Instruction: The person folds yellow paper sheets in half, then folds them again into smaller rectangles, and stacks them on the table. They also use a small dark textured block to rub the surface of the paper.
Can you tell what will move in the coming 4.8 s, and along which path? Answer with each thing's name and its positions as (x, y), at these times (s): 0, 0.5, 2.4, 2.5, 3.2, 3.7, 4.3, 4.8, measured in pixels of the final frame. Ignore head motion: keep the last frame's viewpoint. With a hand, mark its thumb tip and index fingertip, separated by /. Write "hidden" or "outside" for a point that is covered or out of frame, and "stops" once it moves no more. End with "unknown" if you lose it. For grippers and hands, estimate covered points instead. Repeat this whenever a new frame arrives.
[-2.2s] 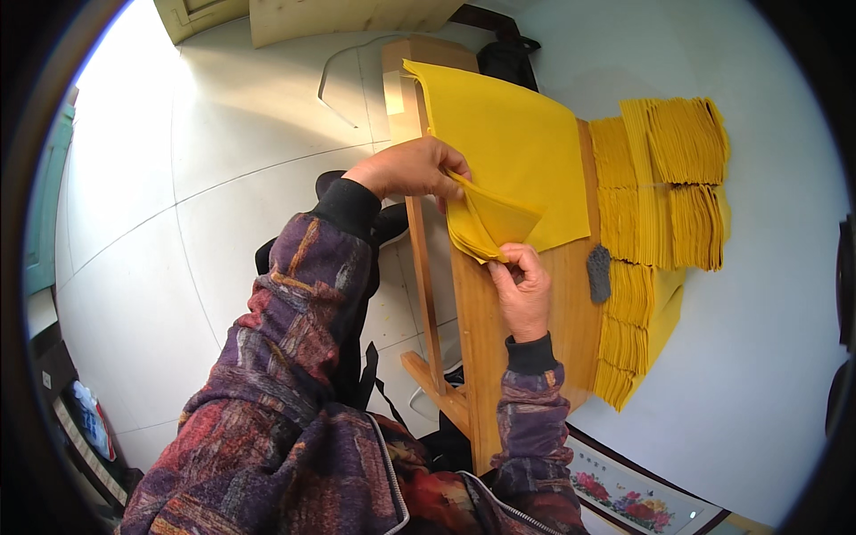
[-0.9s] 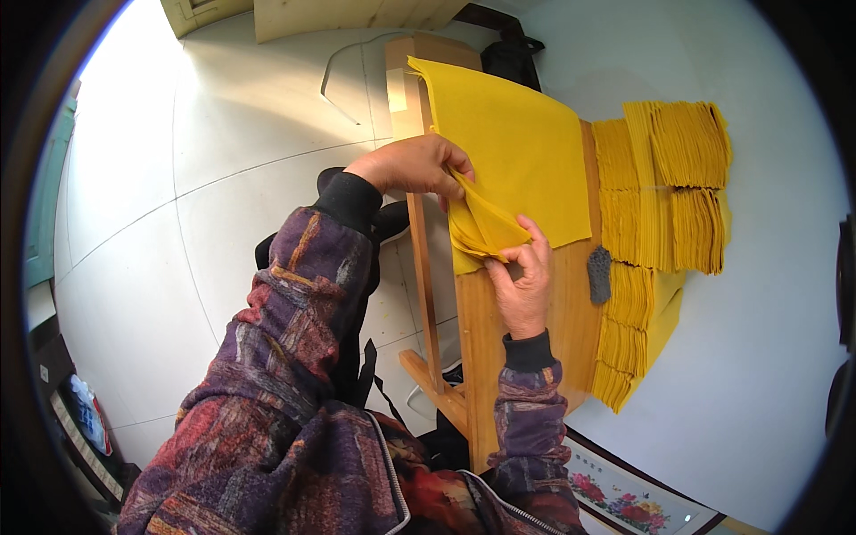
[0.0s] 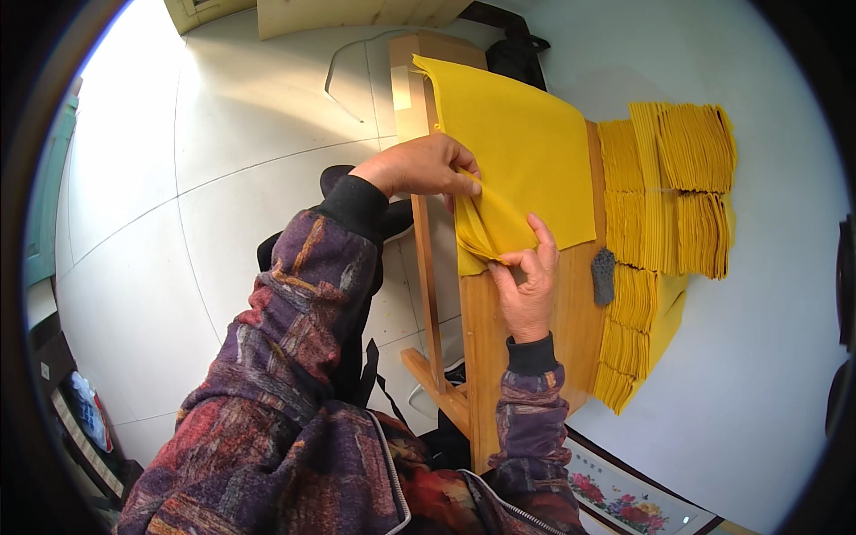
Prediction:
bunch of yellow paper sheets: (514, 154) (514, 155) (536, 233) (535, 243) (527, 369) (521, 363) (510, 348) (509, 351)
left hand: (474, 194)/(474, 188) (469, 198)/(472, 191) (441, 183)/(448, 111) (439, 179)/(445, 109) (435, 359)/(482, 348) (440, 344)/(489, 341) (506, 246)/(516, 220) (510, 255)/(522, 228)
right hand: (496, 263)/(505, 264) (493, 264)/(503, 263) (506, 362)/(515, 359) (502, 371)/(511, 368) (479, 440)/(490, 439) (494, 450)/(502, 447) (513, 422)/(523, 418) (516, 417)/(527, 414)

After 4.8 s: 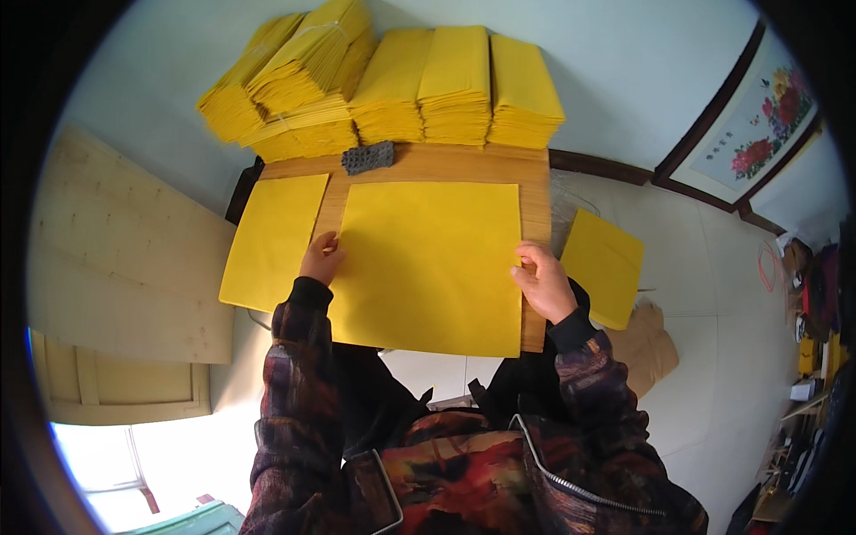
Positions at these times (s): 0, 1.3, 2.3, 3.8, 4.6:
left hand: (343, 250)/(334, 232) (358, 254)/(346, 228) (416, 320)/(418, 320) (433, 326)/(418, 304) (423, 333)/(415, 315)
right hand: (514, 270)/(521, 252) (529, 279)/(531, 262) (478, 321)/(477, 318) (438, 327)/(455, 312) (455, 330)/(456, 309)

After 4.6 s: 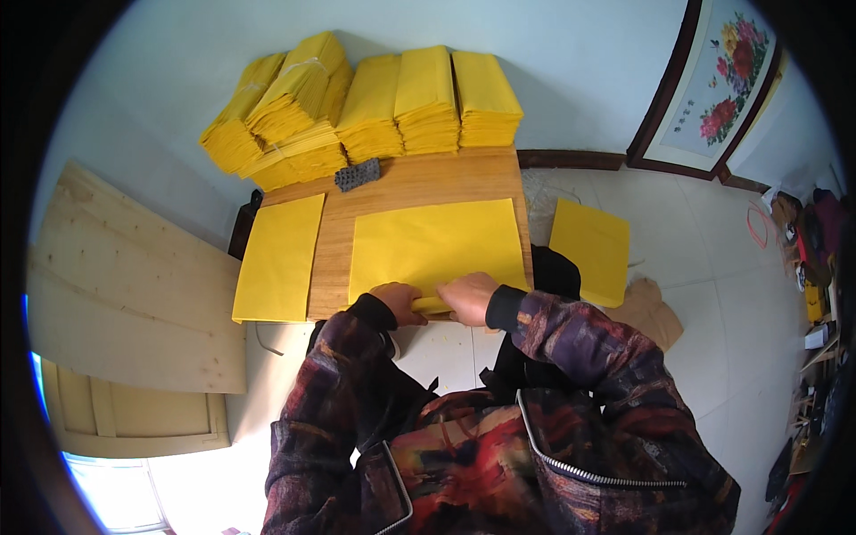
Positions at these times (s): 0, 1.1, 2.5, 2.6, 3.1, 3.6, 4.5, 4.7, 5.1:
bunch of yellow paper sheets: (436, 257) (429, 272) (435, 308) (427, 322) (426, 306) (422, 308) (419, 323) (429, 330) (429, 286)
left hand: (425, 324)/(416, 309) (426, 310)/(425, 297) (396, 324)/(394, 301) (394, 321)/(390, 300) (397, 311)/(392, 290) (402, 326)/(397, 304) (406, 346)/(406, 319) (406, 341)/(406, 309) (374, 310)/(373, 307)
right hand: (454, 317)/(452, 297) (471, 311)/(463, 293) (468, 303)/(454, 268) (470, 311)/(455, 278) (459, 329)/(454, 304) (459, 333)/(452, 303) (449, 344)/(449, 319) (447, 340)/(444, 339) (468, 307)/(452, 314)

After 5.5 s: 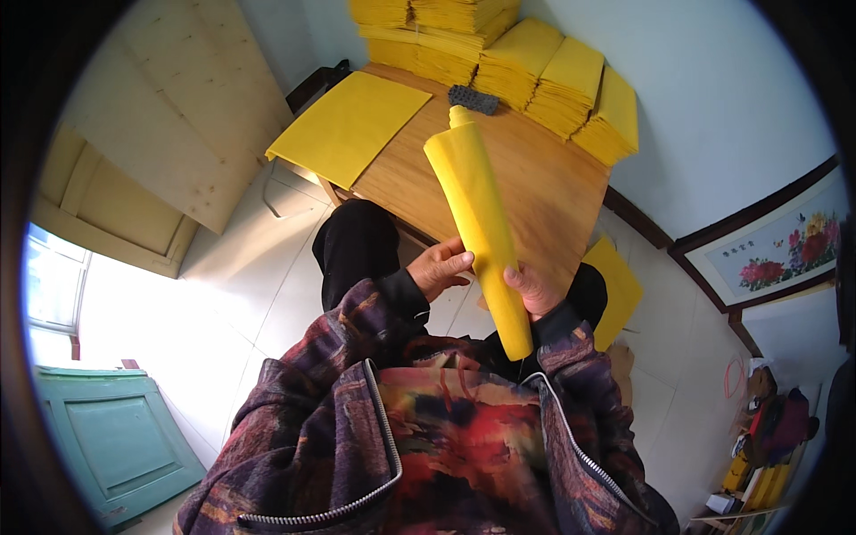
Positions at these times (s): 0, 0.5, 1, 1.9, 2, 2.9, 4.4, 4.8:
bunch of yellow paper sheets: (481, 227) (472, 221) (466, 245) (475, 246) (474, 242) (438, 220) (493, 214) (504, 200)
left hand: (468, 252)/(485, 243) (452, 245)/(481, 235) (443, 243)/(490, 222) (416, 241)/(442, 207) (413, 236)/(425, 202) (454, 233)/(461, 227) (453, 279)/(458, 266) (452, 254)/(460, 227)
right hand: (509, 267)/(483, 267) (505, 271)/(476, 271) (497, 276)/(476, 274) (509, 275)/(475, 278) (509, 270)/(477, 274) (456, 280)/(470, 255) (554, 167)/(556, 159) (556, 156)/(556, 148)

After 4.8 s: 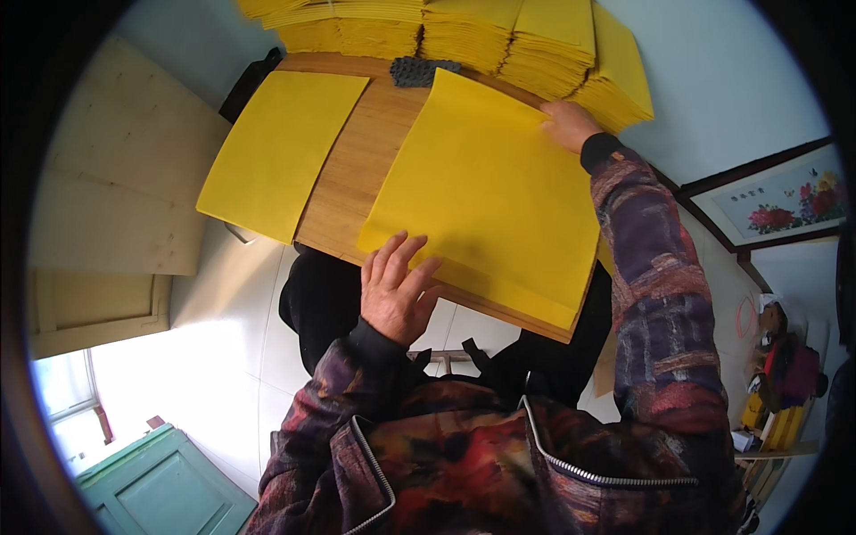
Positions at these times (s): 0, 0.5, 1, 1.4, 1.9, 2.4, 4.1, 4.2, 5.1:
bunch of yellow paper sheets: (488, 201) (493, 196) (501, 204) (506, 205) (505, 203) (511, 202) (524, 207) (524, 206) (522, 197)
left hand: (434, 292)/(437, 263) (463, 320)/(466, 273) (462, 323)/(471, 285) (454, 319)/(463, 281) (455, 318)/(464, 281) (461, 317)/(477, 280) (445, 297)/(452, 248) (445, 298)/(452, 249) (414, 99)/(418, 83)
right hand: (545, 124)/(543, 111) (548, 129)/(548, 122) (554, 133)/(551, 129) (550, 133)/(546, 131) (555, 130)/(552, 127) (561, 132)/(560, 129) (585, 285)/(596, 270) (584, 285)/(596, 269) (588, 296)/(594, 279)

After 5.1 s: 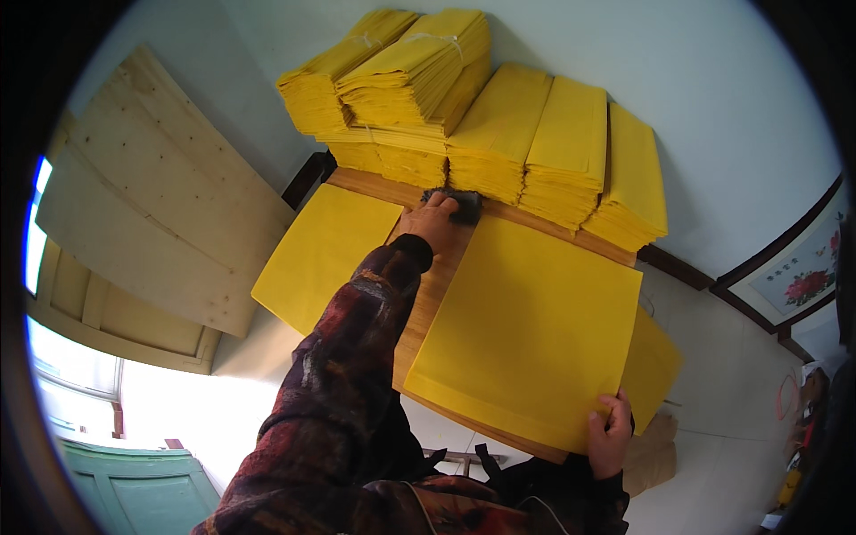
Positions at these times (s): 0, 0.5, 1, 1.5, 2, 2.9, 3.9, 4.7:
small dark textured pad: (453, 206) (440, 207) (437, 209) (416, 230) (349, 327) (381, 339) (372, 353) (364, 360)
left hand: (447, 225)/(451, 209) (420, 212)/(432, 210) (416, 207)/(430, 196) (398, 227)/(402, 216) (340, 319)/(342, 303) (370, 360)/(377, 352) (357, 364)/(364, 352) (357, 367)/(359, 356)
right hand: (594, 417)/(603, 401) (594, 420)/(600, 403) (594, 417)/(602, 401) (617, 418)/(632, 398) (413, 352)/(413, 302) (415, 313)/(407, 304) (410, 328)/(400, 324) (402, 349)/(396, 349)

